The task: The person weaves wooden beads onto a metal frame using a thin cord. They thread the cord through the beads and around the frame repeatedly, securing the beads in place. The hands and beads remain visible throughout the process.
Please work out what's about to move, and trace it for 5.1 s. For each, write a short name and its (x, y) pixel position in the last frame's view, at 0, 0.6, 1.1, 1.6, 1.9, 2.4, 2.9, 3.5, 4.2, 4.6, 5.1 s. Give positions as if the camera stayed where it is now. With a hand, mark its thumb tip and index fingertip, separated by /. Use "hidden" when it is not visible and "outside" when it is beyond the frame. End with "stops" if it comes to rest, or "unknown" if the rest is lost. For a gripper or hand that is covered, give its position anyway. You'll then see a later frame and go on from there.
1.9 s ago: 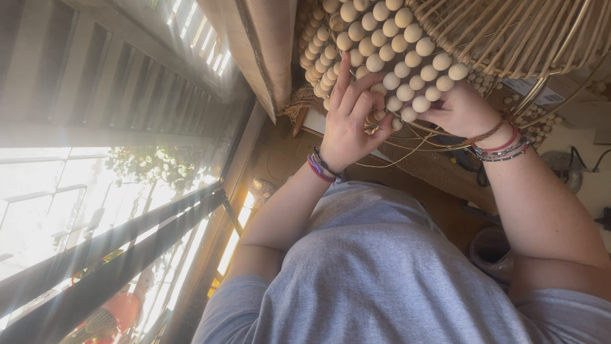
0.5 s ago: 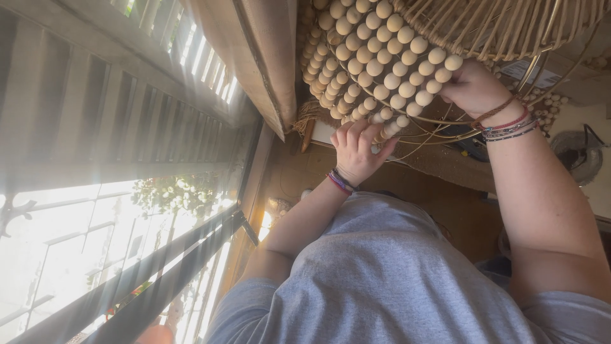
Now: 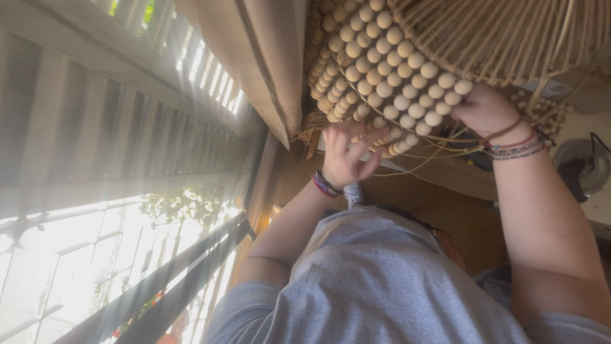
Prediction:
beaded lampshade frame: (453, 53) (449, 40) (458, 46) (459, 41) (460, 41) (488, 27) (503, 20) (506, 23) (497, 27) (471, 41) (454, 52)
thin tan cord: (420, 164) (420, 164) (420, 164) (420, 164) (420, 164) (452, 147) (447, 143) (463, 137) (474, 91) (455, 118) (490, 108)
left hand: (382, 143)/(382, 127) (364, 52)/(345, 16) (380, 54)/(354, 3) (435, 79)/(401, 12) (456, 87)/(430, 19) (488, 48)/(505, 37) (501, 30)/(517, 16) (522, 23)/(514, 12) (525, 61)/(514, 56) (487, 138)/(475, 134) (511, 135)/(502, 135)
right hand: (435, 103)/(429, 85) (452, 100)/(438, 85) (450, 112)/(437, 95) (441, 106)/(436, 78) (439, 104)/(435, 76) (492, 45)/(471, 28) (481, 53)/(474, 31) (471, 64)/(473, 43) (458, 100)/(455, 103) (462, 104)/(448, 112) (457, 104)/(454, 116)

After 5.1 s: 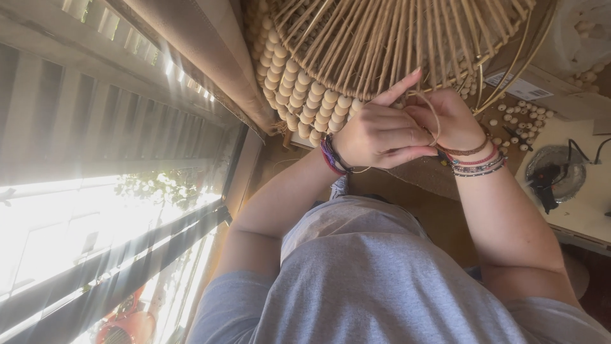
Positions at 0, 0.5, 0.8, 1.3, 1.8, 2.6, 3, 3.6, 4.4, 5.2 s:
beaded lampshade frame: (396, 55) (372, 52) (373, 48) (383, 46) (389, 44) (388, 44) (387, 46) (384, 54) (384, 58) (379, 45)
thin tan cord: (434, 115) (412, 127) (375, 134) (314, 166) (369, 182) (357, 169) (347, 194) (369, 186) (394, 162) (378, 150)
left hand: (434, 146)/(429, 144) (416, 152)/(421, 150) (374, 155)/(389, 149) (285, 171)/(303, 191) (382, 108)/(366, 109) (380, 117)/(369, 121) (335, 177)/(342, 166) (376, 132)/(374, 117) (373, 98)/(370, 91) (367, 90)/(369, 75)
right hand: (407, 108)/(405, 119) (405, 116)/(402, 116) (398, 112)/(396, 113) (392, 88)/(390, 107) (394, 79)/(402, 99) (391, 81)/(395, 93) (391, 81)/(395, 89) (392, 85)/(400, 90) (408, 83)/(395, 66) (403, 46)/(383, 40)

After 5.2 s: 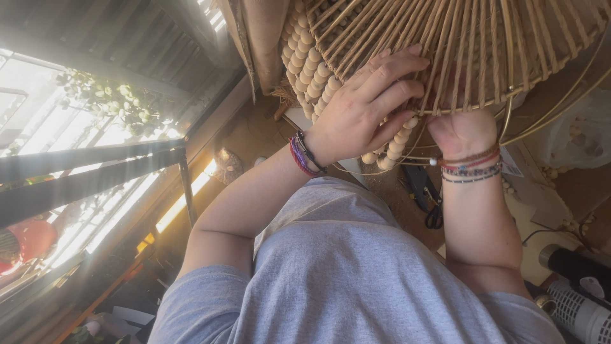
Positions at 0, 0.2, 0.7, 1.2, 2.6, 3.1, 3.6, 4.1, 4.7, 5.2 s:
beaded lampshade frame: (439, 65) (440, 65) (442, 63) (442, 63) (440, 82) (427, 82) stops
thin tan cord: (387, 170) (380, 170) (378, 174) (378, 177) (426, 89) (421, 117) (356, 151) (322, 168) (313, 165) (333, 187)
left hand: (414, 108)/(421, 93) (418, 110)/(439, 90) (416, 99)/(425, 92) (414, 107)/(425, 92) (434, 98)/(430, 92) (421, 157)/(421, 154) (288, 150)/(311, 181) (299, 108)/(299, 129) (265, 168)/(265, 170) (376, 133)/(366, 64)
right hand: (454, 77)/(436, 61) (460, 65)/(436, 44) (442, 78)/(427, 67) (449, 72)/(432, 52) (399, 163)/(421, 125) (430, 131)/(418, 143) (432, 115)/(430, 120) (428, 114)/(426, 120) (427, 115)/(424, 122) (424, 110)/(427, 116)

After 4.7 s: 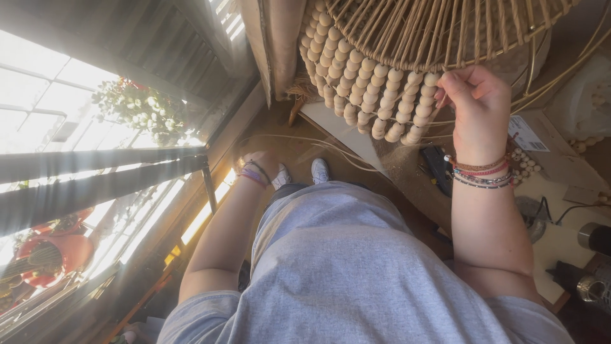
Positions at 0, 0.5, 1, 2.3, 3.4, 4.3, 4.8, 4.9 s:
beaded lampshade frame: (439, 46) (437, 48) (439, 43) (454, 31) (478, 1) (463, 29) (439, 54) (430, 57)
thin tan cord: (334, 147) (358, 153) (335, 147) (446, 130) (428, 125) (440, 118) (471, 119) (460, 137)
left hand: (286, 161)/(286, 163) (400, 78)/(385, 18) (293, 166)/(292, 161) (436, 62)/(456, 50) (481, 41)/(450, 32) (432, 169)/(431, 177) (420, 148)/(403, 165) (420, 151)/(405, 166)
right hand: (444, 76)/(441, 83) (440, 74)/(443, 80) (440, 69)/(446, 75) (453, 72)/(463, 79) (453, 41)/(442, 17) (438, 126)/(453, 119) (446, 125)/(452, 108) (482, 126)/(465, 108)

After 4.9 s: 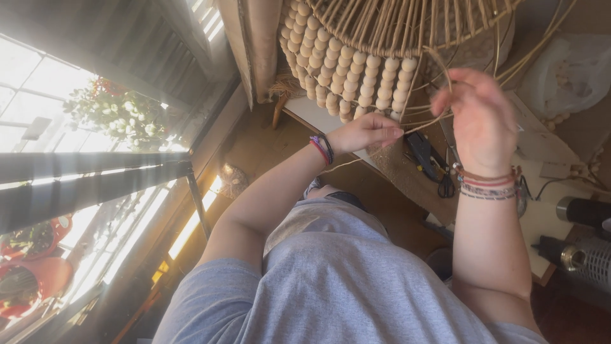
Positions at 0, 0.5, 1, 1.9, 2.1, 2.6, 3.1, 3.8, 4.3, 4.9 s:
beaded lampshade frame: (406, 36) (393, 54) (394, 47) (388, 48) (390, 46) (385, 47) (390, 45) (383, 44) (395, 29) (420, 11)
thin tan cord: (441, 113) (421, 131) (404, 134) (420, 102) (378, 174) (391, 169) (381, 141) (369, 160) (392, 82) (410, 95)
left hand: (404, 131)/(391, 148) (400, 145)/(384, 156) (398, 145)/(392, 153) (393, 145)/(395, 156) (394, 134)/(369, 146) (380, 159)/(385, 165) (384, 145)/(392, 162) (370, 157)/(385, 162) (373, 155)/(388, 161) (395, 60)/(395, 43)
right hand: (461, 99)/(443, 83) (434, 132)/(428, 114) (427, 129)/(424, 115) (413, 139)/(402, 121) (390, 189)/(389, 193) (394, 199)/(403, 197) (384, 177)/(386, 180) (403, 111)/(402, 106) (398, 75)/(401, 69) (412, 56)/(407, 48)

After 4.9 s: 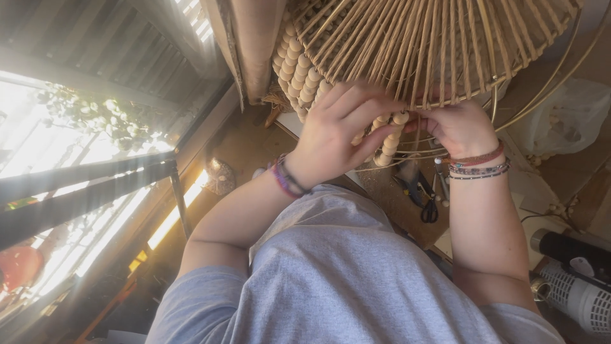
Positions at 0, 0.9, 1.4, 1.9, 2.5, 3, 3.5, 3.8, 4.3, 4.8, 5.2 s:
beaded lampshade frame: (425, 62) (434, 45) (434, 54) (423, 62) (404, 78) (402, 76) (391, 83) (396, 88) (390, 83) (390, 80) (386, 79)
thin tan cord: (406, 153) (412, 146) (426, 105) (415, 148) (438, 146) (397, 142) (385, 150) (354, 174) (395, 136) (363, 184) (357, 187)
left hand: (394, 129)/(395, 111) (426, 95)/(410, 78) (433, 82)/(422, 81) (397, 186)/(398, 187) (419, 177)/(420, 199) (371, 164)/(373, 174) (367, 144)/(390, 147) (376, 181)/(369, 183) (370, 180)/(383, 173) (370, 179)/(382, 173) (366, 181)/(359, 181)
right hand: (412, 105)/(407, 96) (441, 66)/(424, 46) (405, 136)/(420, 126) (399, 146)/(415, 143) (384, 147)/(394, 142) (383, 139)/(404, 135) (368, 172)/(372, 191) (411, 163)/(409, 144) (397, 166)/(389, 144) (385, 177)/(372, 195) (390, 158)/(374, 149)

